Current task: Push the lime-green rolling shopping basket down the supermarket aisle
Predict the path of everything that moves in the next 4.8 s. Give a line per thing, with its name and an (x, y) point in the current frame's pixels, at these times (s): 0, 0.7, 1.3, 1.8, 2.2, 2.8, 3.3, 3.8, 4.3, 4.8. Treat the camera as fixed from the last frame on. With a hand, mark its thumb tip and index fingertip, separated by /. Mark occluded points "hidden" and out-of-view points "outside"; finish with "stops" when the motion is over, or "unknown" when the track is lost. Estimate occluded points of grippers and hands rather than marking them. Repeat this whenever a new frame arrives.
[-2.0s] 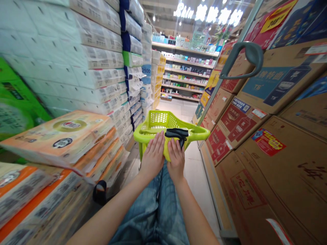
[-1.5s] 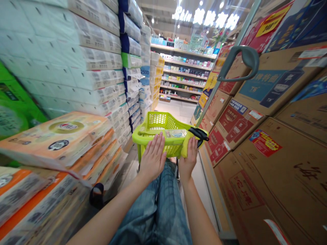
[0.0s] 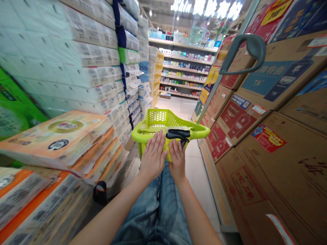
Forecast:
yellow sponge with black strap: (175, 144) (186, 139) (193, 136) (185, 136) (177, 133) (176, 133) (192, 133) (196, 132) (197, 131) (185, 132)
right hand: (173, 155)/(170, 144) (182, 151)/(182, 137) (190, 148)/(191, 133) (182, 150)/(180, 134) (178, 147)/(167, 131) (178, 147)/(167, 130) (188, 145)/(182, 127) (194, 145)/(187, 127) (195, 142)/(186, 127) (187, 143)/(176, 128)

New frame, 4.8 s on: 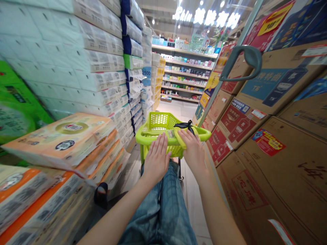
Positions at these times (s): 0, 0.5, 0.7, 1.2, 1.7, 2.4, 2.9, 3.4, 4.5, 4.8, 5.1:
yellow sponge with black strap: (186, 135) (179, 137) (198, 134) (190, 136) (179, 141) (183, 142) (177, 144) (202, 141) (177, 142) (201, 139) (191, 135)
right hand: (189, 146)/(178, 131) (181, 146)/(171, 132) (196, 145)/(189, 130) (192, 148)/(184, 132) (176, 152)/(172, 140) (179, 153)/(177, 142) (171, 154)/(172, 143) (196, 152)/(203, 137) (171, 154)/(169, 142) (196, 152)/(198, 136) (188, 146)/(181, 130)

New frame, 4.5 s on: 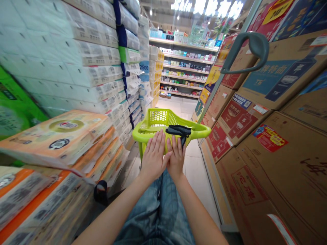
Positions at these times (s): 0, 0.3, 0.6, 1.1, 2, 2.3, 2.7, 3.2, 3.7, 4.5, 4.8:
yellow sponge with black strap: (176, 140) (201, 136) (190, 132) (197, 131) (201, 132) (176, 133) (204, 132) (184, 137) (174, 140) (175, 140) (199, 138)
left hand: (171, 151)/(165, 133) (172, 151)/(166, 133) (171, 151)/(165, 133) (170, 151)/(166, 134) (164, 153)/(166, 134) (162, 153)/(165, 134) (163, 153)/(165, 134) (159, 154)/(165, 134) stops
right hand: (169, 152)/(168, 139) (195, 149)/(197, 133) (187, 144)/(180, 126) (199, 140)/(187, 126) (199, 144)/(191, 127) (174, 147)/(164, 130) (200, 146)/(197, 127) (182, 150)/(177, 137) (170, 153)/(163, 141) (171, 152)/(164, 141) (192, 149)/(197, 136)

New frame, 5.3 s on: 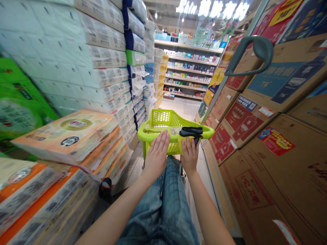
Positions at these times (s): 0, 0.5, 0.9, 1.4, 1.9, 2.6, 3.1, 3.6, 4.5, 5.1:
yellow sponge with black strap: (189, 140) (178, 141) (206, 139) (187, 139) (179, 140) (179, 140) (188, 139) (203, 140) (178, 141) (192, 140)
right hand: (186, 151)/(182, 141) (175, 153)/(171, 139) (199, 151)/(204, 135) (185, 152)/(182, 139) (176, 153)/(172, 138) (176, 153)/(171, 139) (182, 153)/(182, 137) (196, 152)/(203, 136) (176, 153)/(174, 139) (184, 153)/(187, 138)

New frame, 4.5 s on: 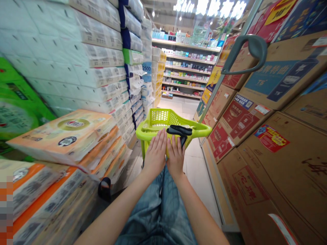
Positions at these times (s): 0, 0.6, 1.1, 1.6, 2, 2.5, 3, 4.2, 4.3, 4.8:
yellow sponge with black strap: (176, 140) (190, 139) (202, 138) (189, 138) (184, 138) (201, 137) (198, 137) (200, 137) (204, 137) (190, 138)
right hand: (175, 151)/(172, 138) (182, 151)/(185, 136) (195, 150)/(200, 135) (186, 150)/(184, 137) (179, 151)/(180, 136) (194, 149)/(200, 133) (192, 149)/(193, 134) (193, 150)/(197, 134) (197, 150)/(203, 133) (187, 150)/(185, 137)

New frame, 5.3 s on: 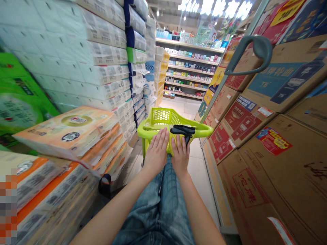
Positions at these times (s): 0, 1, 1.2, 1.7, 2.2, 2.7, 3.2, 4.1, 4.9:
yellow sponge with black strap: (180, 139) (199, 137) (179, 138) (195, 137) (201, 137) (200, 137) (181, 138) (195, 138) (205, 131)
right hand: (177, 151)/(173, 138) (191, 149)/(197, 133) (175, 149)/(172, 136) (185, 150)/(192, 133) (192, 150)/(200, 133) (193, 150)/(196, 135) (179, 150)/(173, 137) (187, 150)/(192, 134) (206, 138)/(199, 129)

